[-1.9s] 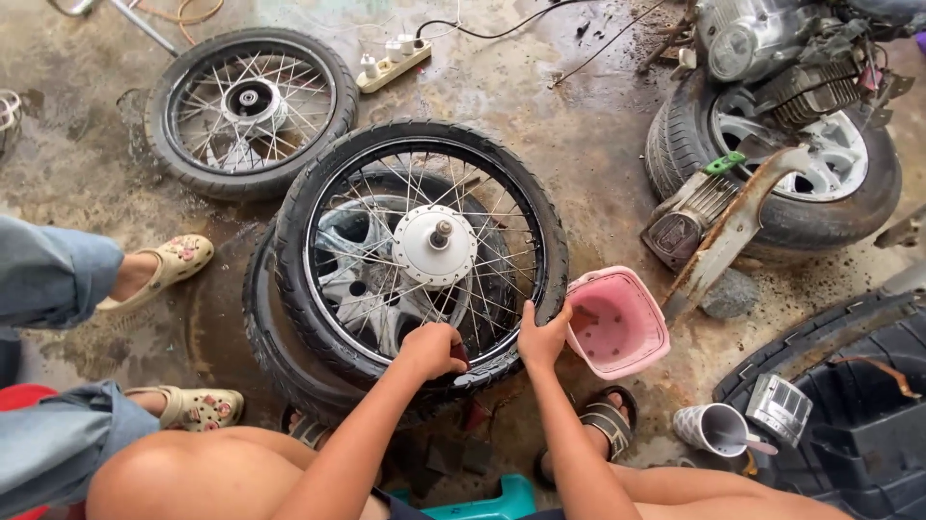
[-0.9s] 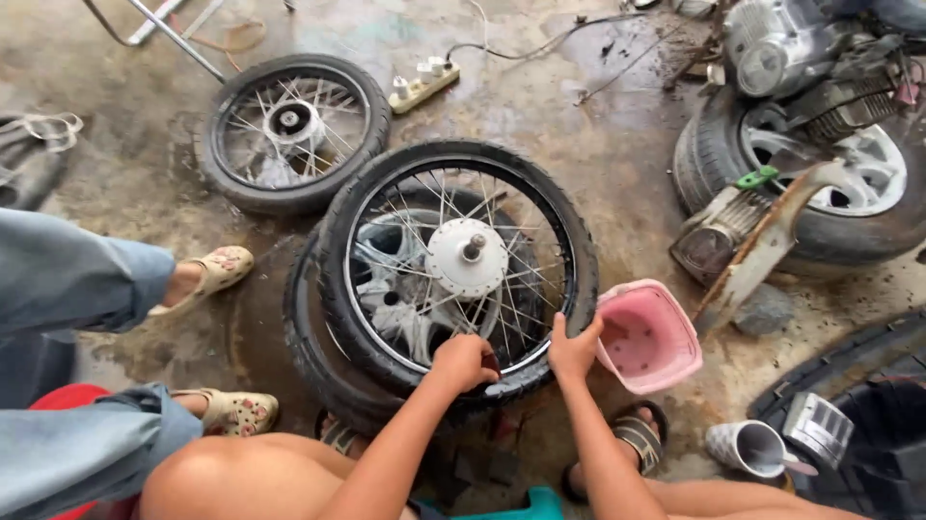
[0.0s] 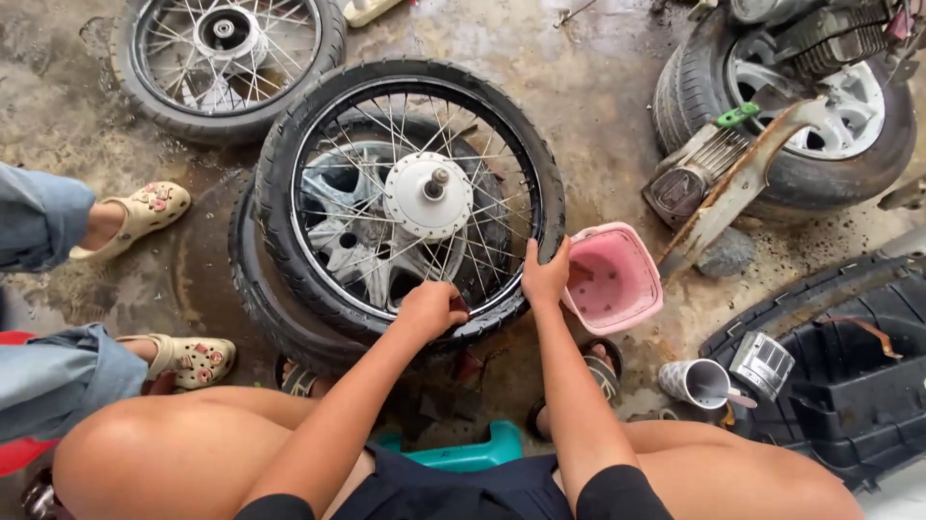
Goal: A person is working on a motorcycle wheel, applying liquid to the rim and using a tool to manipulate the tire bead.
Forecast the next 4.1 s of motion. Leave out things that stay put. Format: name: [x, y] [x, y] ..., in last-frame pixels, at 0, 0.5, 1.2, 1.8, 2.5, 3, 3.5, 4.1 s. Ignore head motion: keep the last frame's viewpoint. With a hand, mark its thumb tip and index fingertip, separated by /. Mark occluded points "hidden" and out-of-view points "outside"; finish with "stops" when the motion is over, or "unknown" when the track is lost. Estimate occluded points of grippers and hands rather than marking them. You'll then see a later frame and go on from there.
small dark maroon scrub pad: [457, 305] [467, 306] [476, 298] [471, 312] hidden hidden hidden hidden
left hand: [465, 320]/[457, 305] [474, 316]/[462, 300] [487, 309]/[475, 293] [471, 320]/[461, 312] [488, 317]/[475, 311] [480, 315]/[473, 312] [491, 303]/[485, 299] [505, 305]/[495, 301]
right hand: [533, 240]/[566, 235] [546, 236]/[566, 230] [545, 235]/[567, 230] [543, 235]/[566, 229] [545, 236]/[567, 230] [549, 235]/[574, 230] [556, 224]/[579, 219] [548, 231]/[573, 225]

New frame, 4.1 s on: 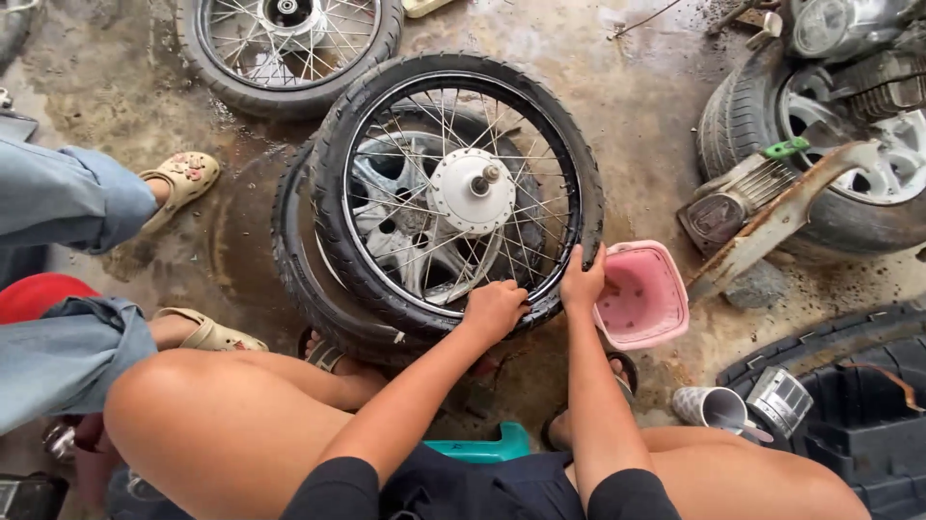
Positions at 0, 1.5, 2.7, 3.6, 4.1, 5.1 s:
small dark maroon scrub pad: hidden [489, 301] [493, 283] [498, 290] [501, 291] [511, 294]
left hand: [527, 310]/[519, 305] [498, 307]/[490, 304] [498, 291]/[497, 280] [503, 298]/[502, 290] [505, 298]/[501, 290] [516, 302]/[512, 293]

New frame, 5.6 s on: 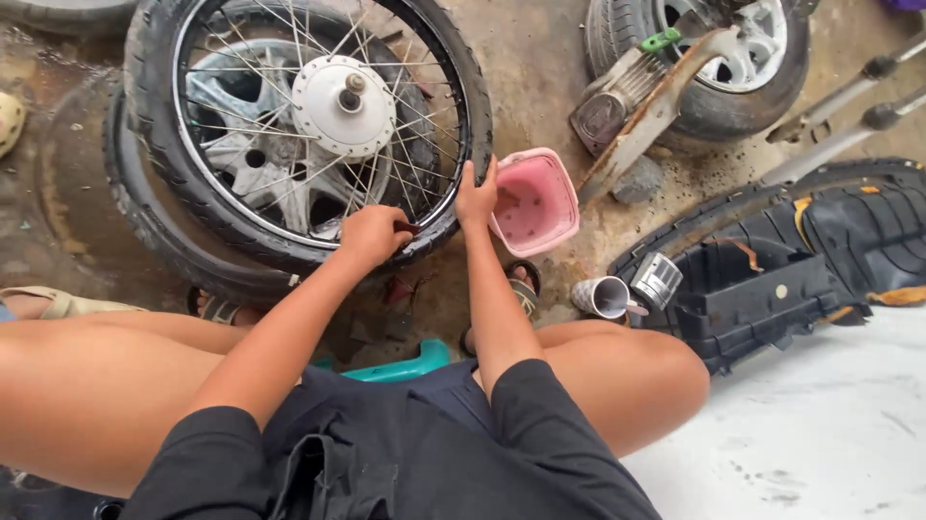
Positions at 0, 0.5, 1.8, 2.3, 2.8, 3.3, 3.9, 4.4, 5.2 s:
small dark maroon scrub pad: [405, 228] [406, 222] [417, 226] [421, 218] [421, 214] [417, 215] [423, 207] [414, 218] [421, 210]
left hand: [408, 236]/[406, 228] [410, 229]/[406, 221] [421, 234]/[415, 227] [424, 225]/[420, 217] [424, 222]/[418, 218] [420, 222]/[412, 216] [430, 214]/[424, 206] [418, 225]/[413, 219] [432, 221]/[419, 214]

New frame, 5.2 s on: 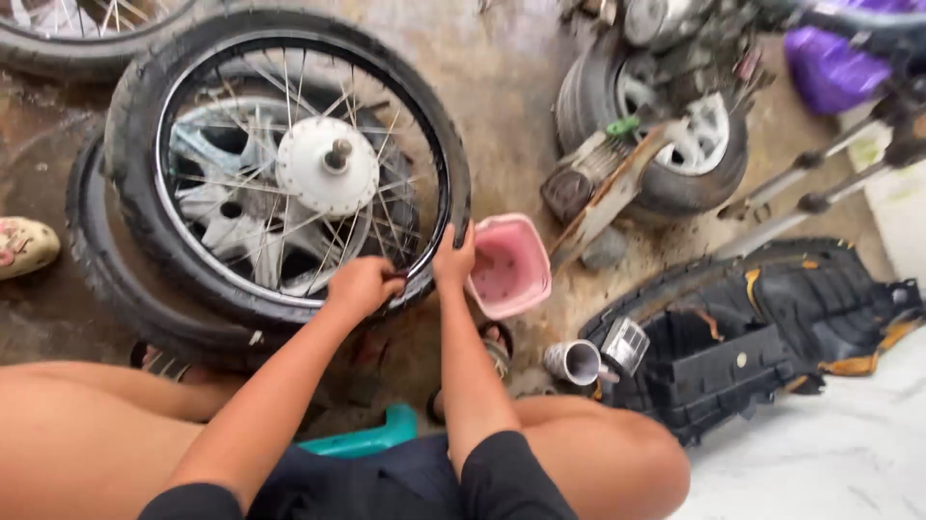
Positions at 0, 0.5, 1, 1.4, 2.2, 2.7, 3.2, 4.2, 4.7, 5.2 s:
small dark maroon scrub pad: [395, 274] [414, 269] [406, 258] [409, 274] [422, 261] [418, 261] [422, 259] [409, 270] [419, 266] [418, 262]
left hand: [406, 286]/[393, 278] [419, 276]/[410, 275] [404, 266]/[402, 262] [408, 277]/[409, 274] [426, 266]/[422, 261] [421, 265]/[418, 263] [424, 264]/[418, 259] [415, 275]/[408, 272] [423, 271]/[416, 267] [424, 268]/[421, 263]

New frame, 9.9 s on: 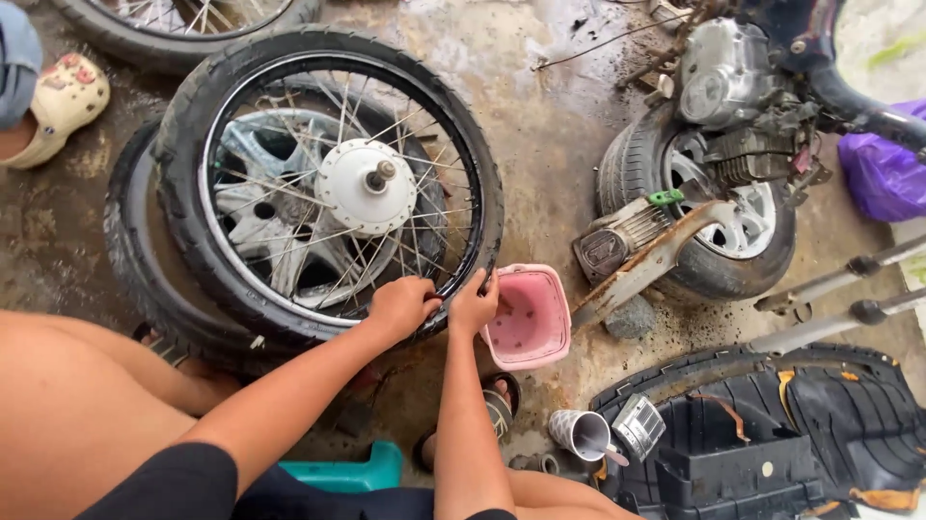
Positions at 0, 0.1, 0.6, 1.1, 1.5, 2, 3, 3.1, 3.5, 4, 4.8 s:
small dark maroon scrub pad: [433, 296] [434, 296] [425, 297] [443, 286] [435, 301] [450, 284] [423, 300] [431, 295] [425, 301] [422, 309] [423, 300]
left hand: [439, 301]/[431, 300] [440, 302]/[431, 300] [432, 299]/[421, 304] [451, 291]/[441, 290] [440, 307]/[434, 302] [454, 286]/[443, 286] [429, 304]/[419, 306] [436, 302]/[425, 300] [430, 307]/[420, 308] [428, 313]/[415, 314] [432, 304]/[420, 304]

